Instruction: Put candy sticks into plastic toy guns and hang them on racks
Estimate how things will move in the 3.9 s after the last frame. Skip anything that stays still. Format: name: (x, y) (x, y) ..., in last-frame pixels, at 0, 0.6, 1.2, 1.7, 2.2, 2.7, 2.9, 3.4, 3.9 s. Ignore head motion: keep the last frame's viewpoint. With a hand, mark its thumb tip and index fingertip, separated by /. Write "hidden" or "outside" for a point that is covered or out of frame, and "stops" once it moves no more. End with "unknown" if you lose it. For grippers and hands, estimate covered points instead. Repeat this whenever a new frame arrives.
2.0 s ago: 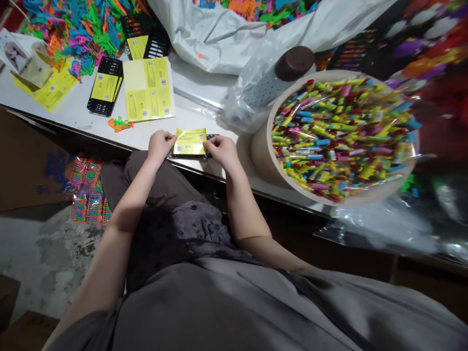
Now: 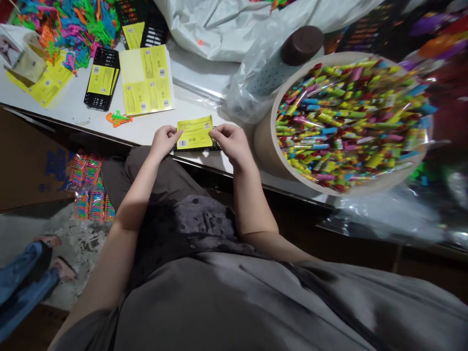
yellow sticker label: (195, 133) (192, 138) (189, 139) (190, 138) (190, 139) (186, 138) stops
left hand: (180, 132)/(177, 137) (179, 135)/(175, 140) (177, 136)/(175, 141) (177, 136)/(175, 140) (177, 137)/(175, 140) (174, 136)/(172, 139) (172, 135)/(164, 135) (187, 145)/(189, 132) (183, 144)/(184, 127)
right hand: (208, 131)/(209, 136) (207, 140)/(207, 144) (205, 140)/(207, 144) (205, 140)/(207, 144) (205, 141)/(207, 144) (200, 140)/(203, 143) (198, 139)/(201, 142) (188, 138)/(187, 125) (187, 138)/(190, 123)

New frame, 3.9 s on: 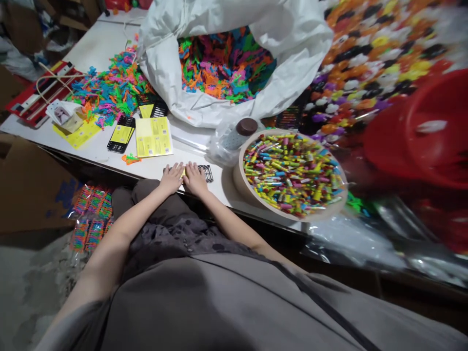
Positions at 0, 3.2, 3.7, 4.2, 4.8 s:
orange and green toy gun bunch: (131, 159) (131, 159) (138, 159) (126, 166) (158, 159)

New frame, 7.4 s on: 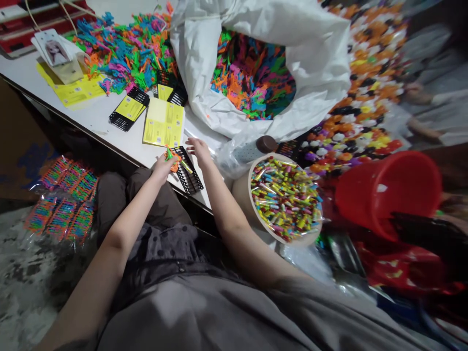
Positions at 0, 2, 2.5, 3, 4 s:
pink toy gun: hidden hidden hidden (193, 156) (195, 165)

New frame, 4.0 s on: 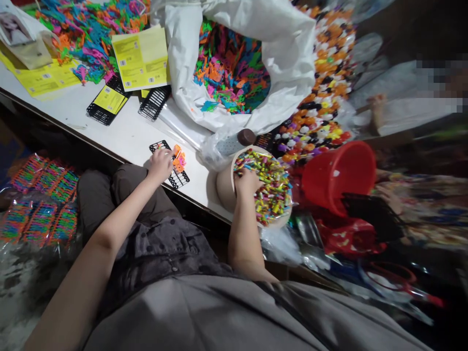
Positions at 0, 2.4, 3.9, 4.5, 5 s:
pink toy gun: (181, 161) (164, 147) (160, 149) (167, 152) (167, 154)
yellow wrapped candy stick: hidden hidden (239, 159) (189, 158) (187, 157)
left hand: (169, 163)/(175, 151) (168, 155)/(167, 150) (172, 153)/(164, 149) (178, 157)/(169, 151) (179, 157)/(170, 151)
right hand: (235, 175)/(237, 173) (182, 159)/(179, 158) (237, 159)/(236, 156) (186, 161)/(188, 156) (183, 160)/(186, 157)

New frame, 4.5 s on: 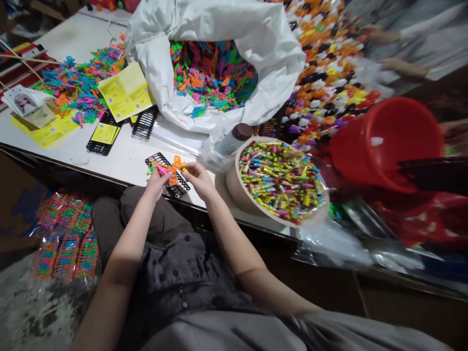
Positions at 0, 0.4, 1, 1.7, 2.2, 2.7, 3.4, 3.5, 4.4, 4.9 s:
orange toy gun: (178, 166) (176, 167) (176, 167) (176, 159) (176, 158) (170, 170) (172, 175) (175, 177) (174, 180) (174, 182)
yellow wrapped candy stick: hidden hidden hidden hidden hidden hidden (197, 183) (189, 175) (184, 178) (180, 183)
left hand: (174, 172)/(166, 167) (175, 172)/(167, 168) (175, 173)/(167, 168) (170, 166)/(163, 163) (180, 179)/(184, 163) (170, 169)/(163, 164) (174, 170)/(167, 166) (176, 171)/(170, 168) unknown
right hand: (181, 174)/(184, 169) (178, 174)/(183, 169) (178, 175)/(181, 171) (181, 162)/(180, 161) (181, 171)/(182, 161) (269, 185)/(271, 184) (196, 174)/(199, 160) (184, 175)/(186, 166) (183, 180)/(183, 176) (179, 181)/(177, 180)

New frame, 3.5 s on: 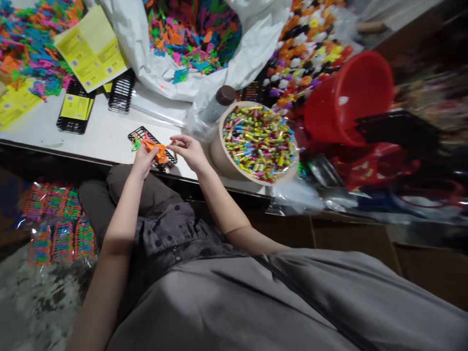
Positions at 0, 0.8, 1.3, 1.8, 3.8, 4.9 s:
orange toy gun: (159, 153) (158, 157) (157, 159) (149, 145) stops
yellow wrapped candy stick: (173, 148) (168, 152) (164, 159) (160, 149) stops
right hand: (167, 148)/(169, 140) (167, 154)/(167, 150) (163, 156)/(161, 156) (226, 154)/(237, 138) (267, 122)/(258, 127) (253, 124)/(256, 124)

